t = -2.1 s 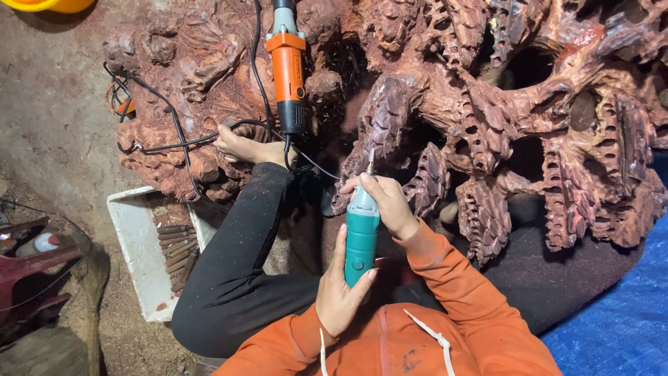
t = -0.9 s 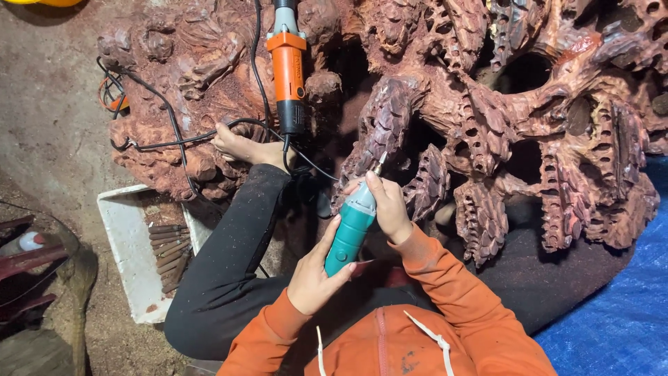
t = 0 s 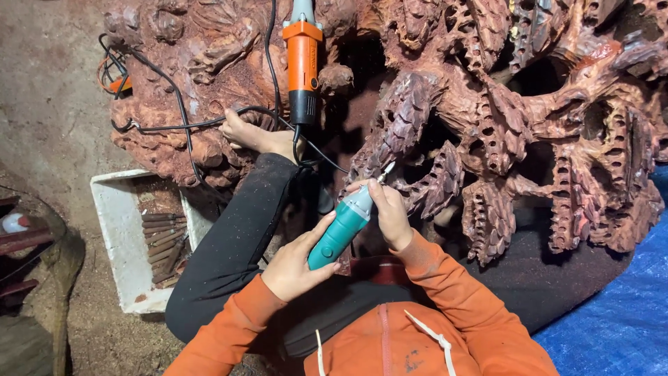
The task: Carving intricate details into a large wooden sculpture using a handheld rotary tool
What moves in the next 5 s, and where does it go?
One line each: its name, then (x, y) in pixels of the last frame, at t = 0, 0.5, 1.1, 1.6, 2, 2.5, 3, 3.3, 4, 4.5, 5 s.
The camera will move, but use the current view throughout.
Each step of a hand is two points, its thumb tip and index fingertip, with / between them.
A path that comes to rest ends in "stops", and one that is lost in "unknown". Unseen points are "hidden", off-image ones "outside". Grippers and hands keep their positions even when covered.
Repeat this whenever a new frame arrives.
teal rotary tool: (345, 222) (358, 222) (342, 213) (346, 206) (345, 207) (340, 206) (357, 213) (359, 215) stops
left hand: (339, 271)/(333, 214) (364, 266)/(345, 211) (325, 258)/(332, 202) (326, 247)/(334, 195) (325, 248)/(331, 196) (322, 247)/(326, 194) (338, 257)/(341, 201) (348, 261)/(344, 205) (357, 265)/(346, 209) (361, 263)/(351, 208) (354, 263)/(348, 206)
right hand: (371, 179)/(346, 187) (375, 174)/(354, 175) (374, 178)/(357, 177) (378, 170)/(360, 168) (376, 171)/(357, 173) (372, 170)/(356, 168) (383, 170)/(363, 166) (385, 170)/(365, 165) (382, 171)/(362, 172) (387, 170)/(366, 173) (387, 167)/(362, 172)

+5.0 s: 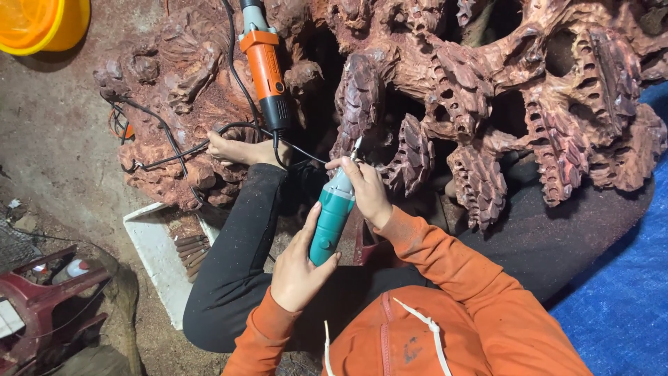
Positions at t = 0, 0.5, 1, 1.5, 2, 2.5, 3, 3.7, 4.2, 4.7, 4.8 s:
teal rotary tool: (333, 214) (322, 217) (327, 221) (344, 232) (331, 233) (304, 200) stops
left hand: (334, 260)/(316, 205) (325, 262)/(306, 211) (325, 267)/(313, 216) (356, 275)/(327, 228) (335, 280)/(320, 228) (279, 246)/(289, 194) (281, 242)/(291, 191) (284, 242)/(292, 190) (294, 245)/(298, 194) stops
right hand: (347, 160)/(327, 170) (333, 168)/(321, 174) (343, 175)/(327, 188) (345, 183)/(336, 182) (338, 186)/(330, 185) (331, 168)/(322, 163) (330, 166)/(322, 156) (331, 163)/(321, 152) (331, 159)/(316, 153) stops

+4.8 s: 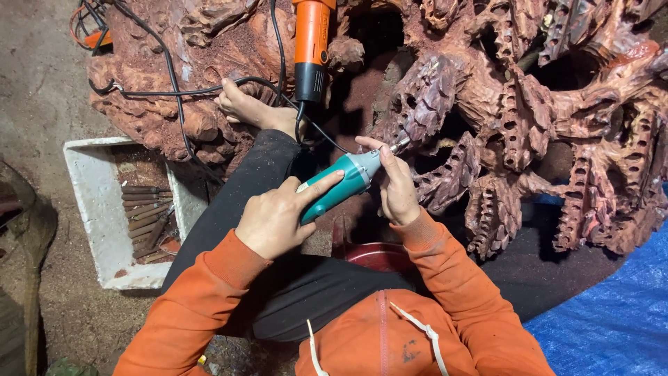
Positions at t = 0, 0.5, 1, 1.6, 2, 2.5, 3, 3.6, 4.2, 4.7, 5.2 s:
teal rotary tool: (340, 181) (339, 183) (340, 181) (345, 170) (343, 168) (338, 169) (346, 162) (350, 163) (348, 158) (348, 151) (348, 152)
left hand: (308, 223)/(333, 172) (306, 225)/(329, 171) (309, 223)/(328, 171) (305, 217)/(337, 155) (303, 216)/(335, 151) (301, 216)/(327, 155) (311, 211)/(333, 150) (319, 214)/(338, 153) (323, 211)/(334, 148) (318, 203)/(338, 141) (320, 207)/(334, 143)
right hand: (383, 146)/(358, 135) (380, 147)/(358, 138) (380, 144)/(357, 136) (395, 134)/(357, 134) (395, 130)/(355, 134) (387, 126)/(353, 131) (397, 121)/(369, 135) (402, 118)/(374, 139) (387, 112)/(361, 134) (399, 107)/(363, 117) (388, 112)/(359, 123)

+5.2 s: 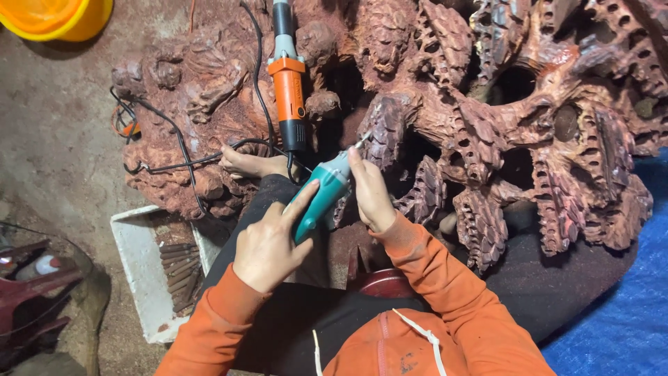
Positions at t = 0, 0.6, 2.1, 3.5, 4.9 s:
teal rotary tool: (326, 191) (369, 262) (356, 245) (358, 251) (329, 236)
left hand: (306, 243)/(310, 186) (381, 305)/(353, 244) (354, 257)/(359, 240) (352, 258)/(354, 228) (331, 267)/(333, 233)
right hand: (355, 151)/(335, 165) (376, 200)/(358, 218) (388, 171)/(352, 182) (386, 171)/(354, 188) (375, 165)/(342, 184)

